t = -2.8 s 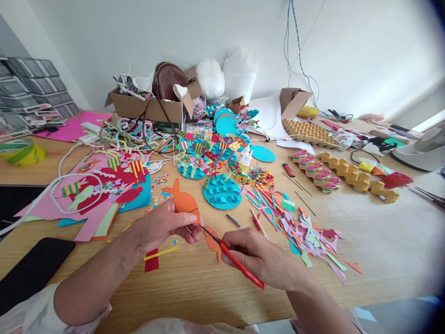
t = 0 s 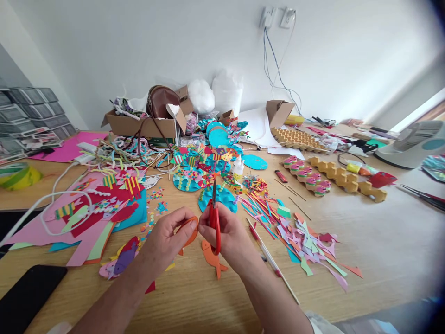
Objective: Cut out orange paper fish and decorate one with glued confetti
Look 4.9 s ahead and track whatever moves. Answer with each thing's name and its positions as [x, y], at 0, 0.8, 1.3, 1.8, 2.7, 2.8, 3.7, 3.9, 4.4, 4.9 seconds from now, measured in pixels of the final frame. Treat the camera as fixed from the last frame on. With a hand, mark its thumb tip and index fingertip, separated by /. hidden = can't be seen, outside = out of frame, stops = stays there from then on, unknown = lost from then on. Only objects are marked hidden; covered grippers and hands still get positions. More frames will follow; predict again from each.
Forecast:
orange paper fish: [187, 236] [186, 242] [187, 242] [188, 242] [184, 248] [183, 248] [183, 250] [183, 251] stops
red-handled scissors: [214, 214] [215, 249] [216, 249] [217, 250] [217, 256] [219, 255] [221, 256] [221, 257] [223, 257] [230, 245]
left hand: [197, 221]/[195, 233] [197, 220]/[192, 236] [200, 224]/[191, 239] [199, 226]/[191, 241] [199, 232]/[190, 245] [199, 233]/[191, 246] [199, 235]/[188, 247] [200, 236]/[191, 248] [201, 240]/[191, 251] [202, 240]/[193, 251]
right hand: [193, 226]/[205, 224] [204, 248]/[210, 265] [204, 246]/[213, 266] [202, 251]/[214, 268] [204, 259]/[222, 274] [205, 258]/[220, 275] [210, 261]/[223, 275] [208, 266]/[224, 274] [213, 262]/[225, 277] [224, 249]/[222, 262]

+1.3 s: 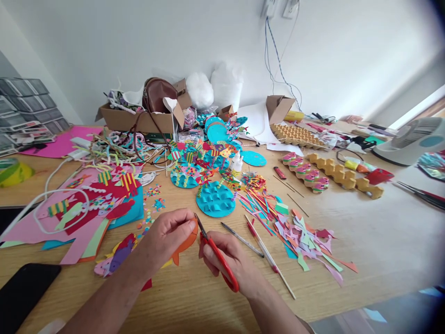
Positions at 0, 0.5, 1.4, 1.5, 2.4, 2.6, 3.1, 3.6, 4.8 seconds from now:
orange paper fish: [184, 240] [185, 240] [180, 246] [180, 246] [179, 249] [179, 249] [180, 251] [181, 252] [169, 216]
red-handled scissors: [213, 248] [214, 248] [214, 254] [216, 254] [218, 255] [218, 255] [220, 255] [227, 244] [211, 209]
left hand: [197, 222]/[188, 238] [196, 224]/[188, 239] [196, 230]/[186, 243] [196, 231]/[188, 244] [196, 233]/[184, 246] [197, 234]/[188, 247] [197, 238]/[188, 249] [199, 238]/[190, 249] [189, 217]/[189, 224]
right hand: [200, 245]/[209, 264] [199, 249]/[211, 266] [201, 258]/[219, 272] [202, 257]/[217, 274] [207, 259]/[220, 273] [204, 264]/[221, 273] [210, 261]/[222, 275] [221, 248]/[220, 260] [192, 217]/[199, 215]

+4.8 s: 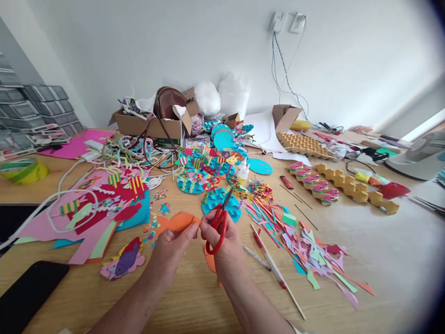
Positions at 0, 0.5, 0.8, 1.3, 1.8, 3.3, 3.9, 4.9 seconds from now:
orange paper fish: [178, 222] [180, 219] [184, 218] [182, 217] [182, 220] [186, 216] [176, 211] [179, 211]
red-handled scissors: [220, 217] [224, 221] [221, 218] [216, 223] [216, 223] [228, 223] [210, 250] [211, 252]
left hand: [198, 224]/[197, 231] [197, 223]/[198, 232] [201, 223]/[202, 232] [197, 224]/[198, 226] [199, 227]/[199, 232] [202, 225]/[201, 232] [192, 217]/[193, 222] [196, 216]/[197, 224]
right hand: [202, 224]/[208, 223] [204, 225]/[208, 224] [202, 223]/[208, 223] [198, 230]/[206, 230] [196, 229]/[205, 228] [206, 230]/[211, 226] [198, 244]/[204, 265] [199, 245]/[202, 267]

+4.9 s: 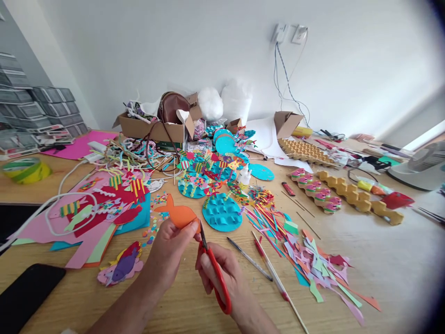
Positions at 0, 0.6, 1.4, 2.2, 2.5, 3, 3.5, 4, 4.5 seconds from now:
orange paper fish: [180, 216] [181, 217] [183, 219] [186, 218] [184, 219] [187, 222] [188, 223] [191, 225] [192, 226]
left hand: [198, 222]/[198, 231] [199, 224]/[200, 234] [200, 228]/[200, 239] [200, 227]/[200, 234] [196, 225]/[198, 235] [201, 228]/[199, 235] stops
right hand: [200, 252]/[202, 275] [201, 254]/[208, 278] [201, 256]/[209, 280] stops

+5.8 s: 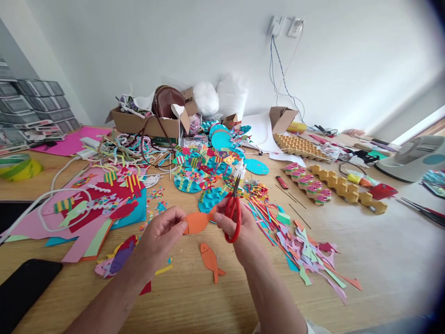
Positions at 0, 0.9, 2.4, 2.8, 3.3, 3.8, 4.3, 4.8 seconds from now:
orange paper fish: [197, 222] [196, 215] [183, 214] [182, 213] [183, 214] [183, 214] [184, 214] [186, 217]
red-handled scissors: [233, 205] [222, 212] [204, 245] stops
left hand: [189, 222]/[187, 231] [188, 212]/[190, 214] [191, 215]/[187, 223] [189, 213]/[186, 223] [191, 215]/[186, 224] [191, 215]/[188, 224] [190, 215]/[187, 226] [193, 218]/[188, 228]
right hand: [212, 213]/[218, 209] [202, 221]/[210, 218] [193, 238]/[194, 258] [194, 241]/[193, 262] [194, 243]/[195, 264] [194, 239]/[197, 263] [195, 240]/[195, 263] [196, 240]/[200, 264]

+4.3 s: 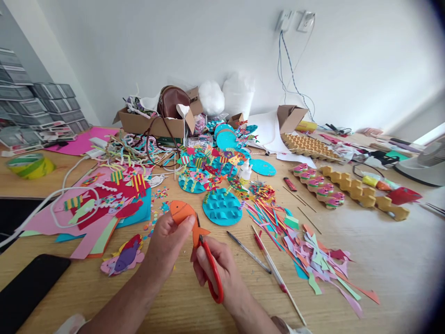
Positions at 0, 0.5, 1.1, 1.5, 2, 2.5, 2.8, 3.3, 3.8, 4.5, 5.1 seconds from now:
orange paper fish: [187, 216] [189, 219] [189, 220] [190, 221] [190, 221] [191, 223] [191, 223] [191, 225] [191, 229] [193, 231] [194, 231]
red-handled scissors: [207, 250] [208, 250] [209, 251] [209, 252] [208, 251] [211, 253] [211, 253] [227, 239] [220, 233] [212, 258] [212, 258]
left hand: [194, 217]/[190, 228] [196, 220]/[191, 230] [196, 219]/[191, 232] [195, 223]/[191, 233] [196, 221]/[190, 233] [198, 226]/[191, 239] [199, 226]/[193, 239] [198, 227]/[196, 238] [197, 227]/[193, 237] stops
right hand: [198, 244]/[198, 267] [199, 244]/[203, 268] [199, 246]/[198, 267] [200, 244]/[203, 268] [199, 244]/[202, 270] [202, 248]/[203, 269] [201, 248]/[202, 271] [215, 244]/[210, 245] [200, 243]/[206, 238] [203, 255]/[207, 278] [203, 251]/[203, 275]

